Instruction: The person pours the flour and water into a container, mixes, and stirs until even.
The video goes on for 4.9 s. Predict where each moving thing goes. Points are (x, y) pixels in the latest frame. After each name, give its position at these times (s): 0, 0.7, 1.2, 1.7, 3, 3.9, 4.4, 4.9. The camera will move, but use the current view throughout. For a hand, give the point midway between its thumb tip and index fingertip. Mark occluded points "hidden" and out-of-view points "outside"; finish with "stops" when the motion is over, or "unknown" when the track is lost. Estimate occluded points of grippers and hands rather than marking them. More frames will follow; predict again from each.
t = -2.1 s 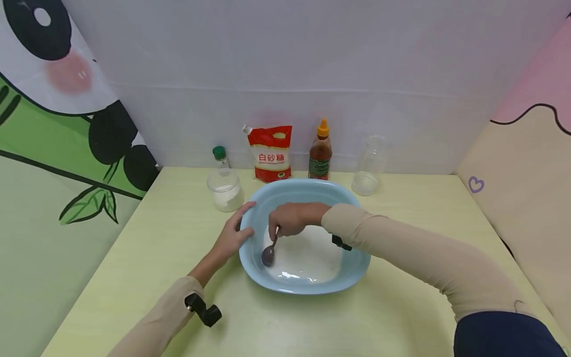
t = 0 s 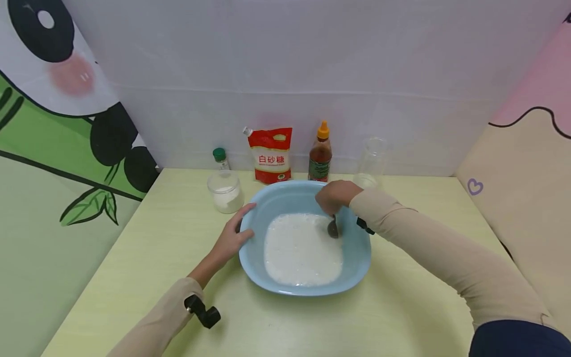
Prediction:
dark brown spoon: (292, 227) (286, 260) (310, 216) (332, 247) (295, 222) (302, 217) (310, 263) (311, 212)

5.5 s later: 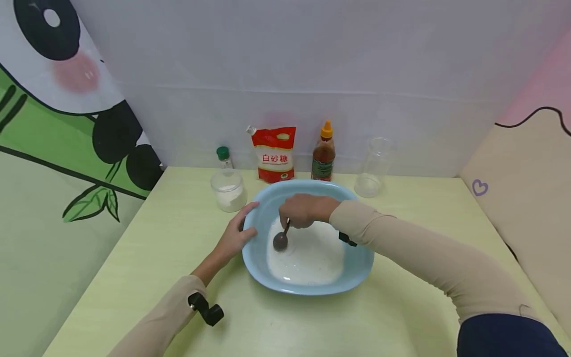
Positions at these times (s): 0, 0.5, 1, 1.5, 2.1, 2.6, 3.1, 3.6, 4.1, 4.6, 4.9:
dark brown spoon: (283, 237) (304, 209) (340, 249) (277, 245) (338, 229) (282, 240) (331, 220) (294, 264) (308, 209) (339, 255) (289, 262)
right hand: (280, 227) (298, 203) (330, 235) (276, 233) (326, 217) (284, 231) (328, 210) (295, 247) (305, 203) (328, 244) (289, 247)

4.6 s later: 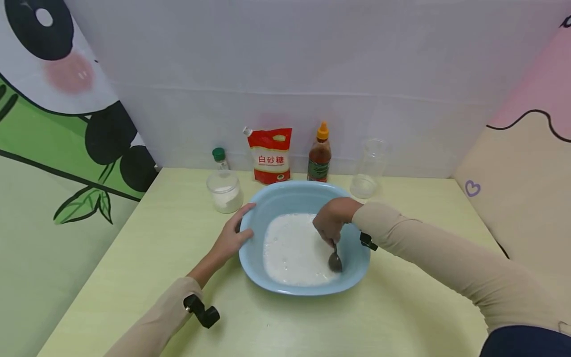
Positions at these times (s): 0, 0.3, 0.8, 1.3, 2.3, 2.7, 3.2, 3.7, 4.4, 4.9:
dark brown spoon: (335, 257) (285, 264) (293, 213) (333, 251) (335, 223) (303, 267) (281, 220) (319, 216) (304, 210) (304, 213)
right hand: (324, 245) (284, 249) (293, 208) (324, 240) (323, 210) (303, 253) (282, 214) (324, 209) (309, 219) (302, 224)

